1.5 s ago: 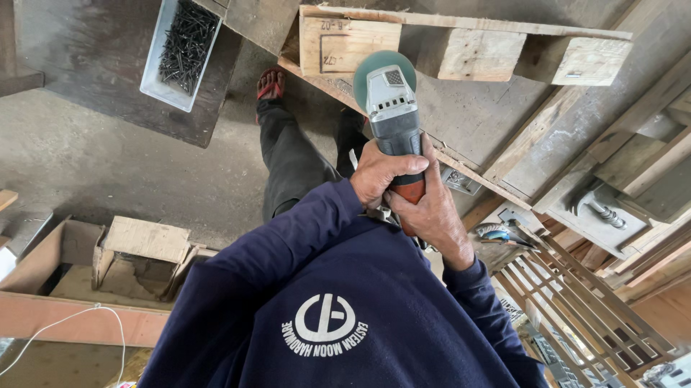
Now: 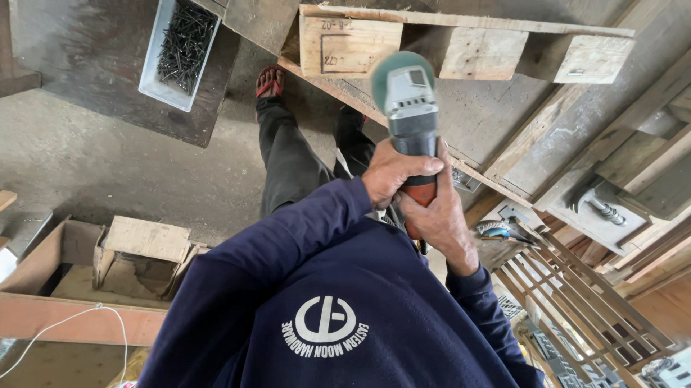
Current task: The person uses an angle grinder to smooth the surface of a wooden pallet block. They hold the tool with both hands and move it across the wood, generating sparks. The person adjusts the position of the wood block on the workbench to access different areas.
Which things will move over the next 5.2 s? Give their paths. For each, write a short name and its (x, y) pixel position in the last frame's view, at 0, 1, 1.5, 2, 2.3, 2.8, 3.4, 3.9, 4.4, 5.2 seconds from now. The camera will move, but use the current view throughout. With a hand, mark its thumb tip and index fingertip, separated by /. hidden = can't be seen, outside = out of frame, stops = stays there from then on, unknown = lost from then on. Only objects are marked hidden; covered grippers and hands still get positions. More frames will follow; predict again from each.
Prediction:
angle grinder with green disc: (413, 129) (411, 142) (399, 133) (384, 131) (374, 126) (350, 136) (388, 132) (424, 136) (355, 122) (394, 118)
left hand: (438, 163)/(439, 147) (441, 172)/(438, 153) (425, 173)/(425, 158) (412, 168)/(410, 151) (401, 165)/(400, 149) (380, 165)/(378, 148) (413, 169)/(412, 149) (442, 178)/(442, 155) (389, 155)/(388, 136) (421, 152)/(419, 132)
right hand: (401, 194)/(445, 138) (400, 202)/(440, 143) (390, 205)/(428, 148) (379, 202)/(415, 138) (372, 200)/(407, 136) (358, 200)/(385, 135) (380, 197)/(417, 140) (401, 201)/(445, 148) (357, 193)/(389, 127) (386, 184)/(423, 123)

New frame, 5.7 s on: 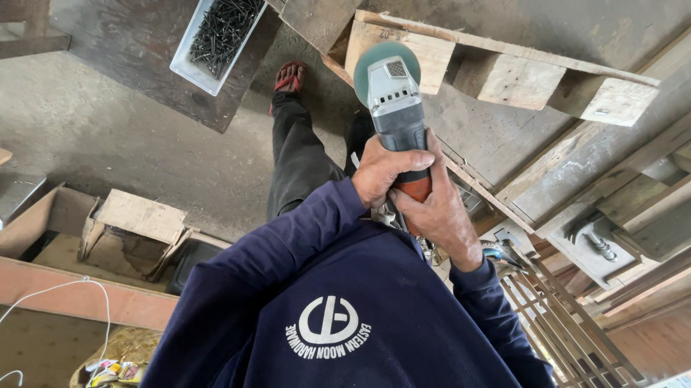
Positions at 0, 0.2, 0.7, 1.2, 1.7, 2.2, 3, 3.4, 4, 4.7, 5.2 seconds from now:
angle grinder with green disc: (399, 122) (406, 116) (426, 122) (411, 109) (422, 117) (395, 124) (410, 104) (420, 101) (436, 108) (418, 106) (461, 108)
left hand: (428, 160)/(430, 142) (436, 156)/(435, 137) (449, 161)/(449, 142) (441, 149)/(440, 129) (447, 156)/(445, 136) (426, 155)/(424, 137) (437, 152)/(435, 138) (446, 149)/(446, 136) (458, 152)/(457, 138) (442, 145)/(443, 130) (478, 149)/(477, 131)
right hand: (396, 193)/(434, 131) (399, 188)/(437, 125) (408, 189)/(451, 130) (403, 182)/(443, 117) (407, 188)/(448, 126) (386, 191)/(420, 134) (398, 186)/(433, 130) (406, 183)/(443, 129) (413, 178)/(461, 122) (404, 178)/(446, 115) (431, 175)/(478, 126)

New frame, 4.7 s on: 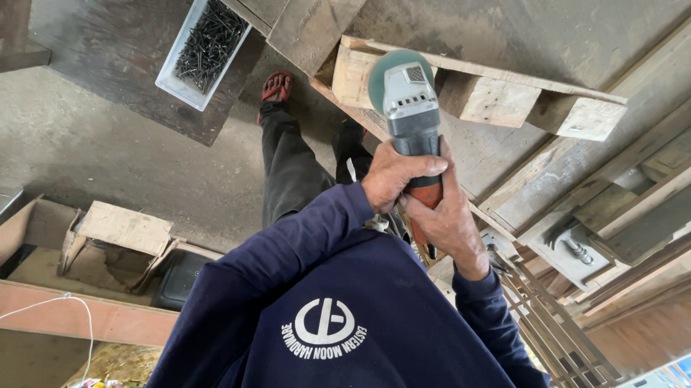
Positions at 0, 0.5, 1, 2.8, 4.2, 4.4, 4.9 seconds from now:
angle grinder with green disc: (415, 125) (454, 125) (372, 146) (522, 228) (529, 251) (549, 260) (571, 239)
wooden pallet plank with three blocks: (488, 89) (488, 89) (488, 89) (475, 56) (520, 58) (521, 74) (491, 105)
left hand: (439, 163)/(439, 147) (472, 165)/(470, 146) (399, 180)/(398, 163) (510, 43)/(498, 12) (518, 87)/(566, 18) (507, 93)/(560, 39) (480, 132)/(538, 65)
right hand: (402, 194)/(442, 134) (428, 190)/(472, 142) (372, 212)/(407, 154) (499, 247)/(504, 226) (505, 265)/(513, 243) (530, 272)/(534, 251) (554, 259)/(557, 231)

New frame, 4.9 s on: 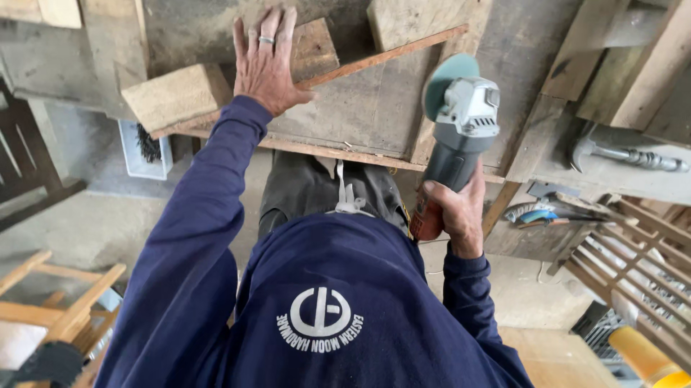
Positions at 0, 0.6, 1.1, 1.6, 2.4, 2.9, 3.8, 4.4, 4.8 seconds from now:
angle grinder with green disc: (458, 148) (351, 130) (329, 102) (325, 93) (337, 105) (346, 114) (344, 134) (344, 92) (344, 88)
wooden pallet plank with three blocks: (306, 63) (286, 56) stops
left hand: (315, 92)/(286, 6) (370, 151)/(380, 145) (344, 131)/(352, 126) (339, 115)/(350, 117) (353, 124)/(362, 121) (359, 140)/(368, 138) (363, 147)/(371, 136) (363, 119)/(373, 117) (363, 116)/(374, 112)
right hand: (430, 183)/(450, 146) (341, 174)/(370, 124) (311, 169)/(358, 116) (309, 160)/(355, 113) (317, 162)/(366, 116) (330, 178)/(374, 133) (342, 194)/(375, 130) (341, 164)/(376, 102) (343, 160)/(378, 100)

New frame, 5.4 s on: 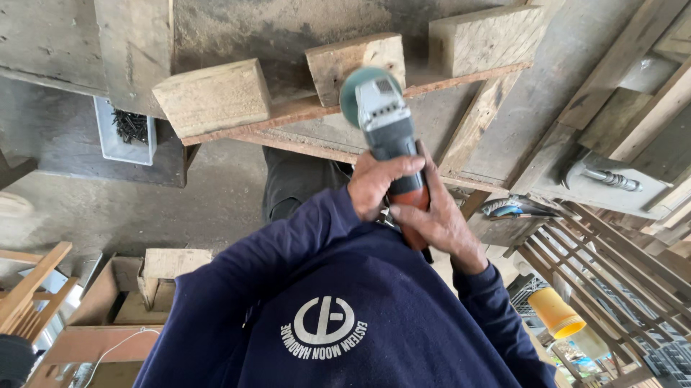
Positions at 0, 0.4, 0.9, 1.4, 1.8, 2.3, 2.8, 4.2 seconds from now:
angle grinder with green disc: (390, 138) (389, 131) (403, 117) (406, 137) (410, 153) (396, 155) (404, 159) (369, 170)
left hand: (419, 160)/(419, 149) (417, 156)/(418, 145) (429, 154)/(430, 144) (434, 155)/(434, 144) (438, 173)/(437, 159) (420, 189)/(421, 176) (426, 188)/(427, 170) (394, 193)/(392, 174)
right hand: (391, 208)/(423, 141) (391, 205)/(420, 137) (402, 196)/(433, 132) (404, 202)/(435, 133) (410, 215)/(441, 149) (401, 227)/(426, 161) (400, 223)/(431, 161) (377, 229)/(396, 164)

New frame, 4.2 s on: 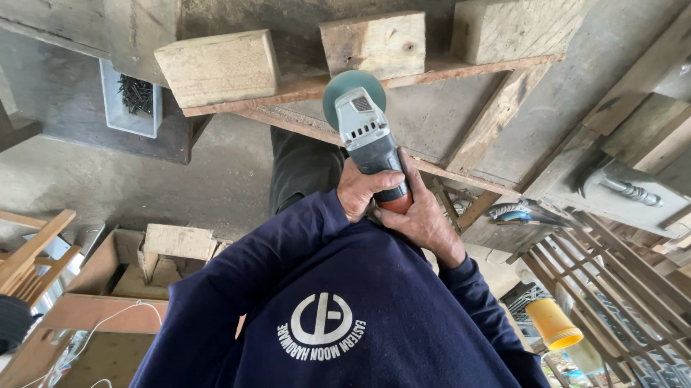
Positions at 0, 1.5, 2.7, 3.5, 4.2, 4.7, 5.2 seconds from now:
angle grinder with green disc: (374, 151) (446, 137) (435, 131) (393, 127) (418, 119) (376, 120) (420, 109)
left hand: (398, 177)/(398, 157) (467, 173)/(467, 156) (454, 167)/(455, 149) (415, 161)/(418, 144) (438, 154)/(443, 139) (403, 151)/(406, 135) (439, 145)/(443, 129)
right hand: (376, 214)/(403, 147) (429, 205)/(470, 148) (418, 199)/(461, 140) (389, 202)/(430, 137) (403, 191)/(448, 129) (381, 196)/(415, 125) (401, 181)/(446, 119)

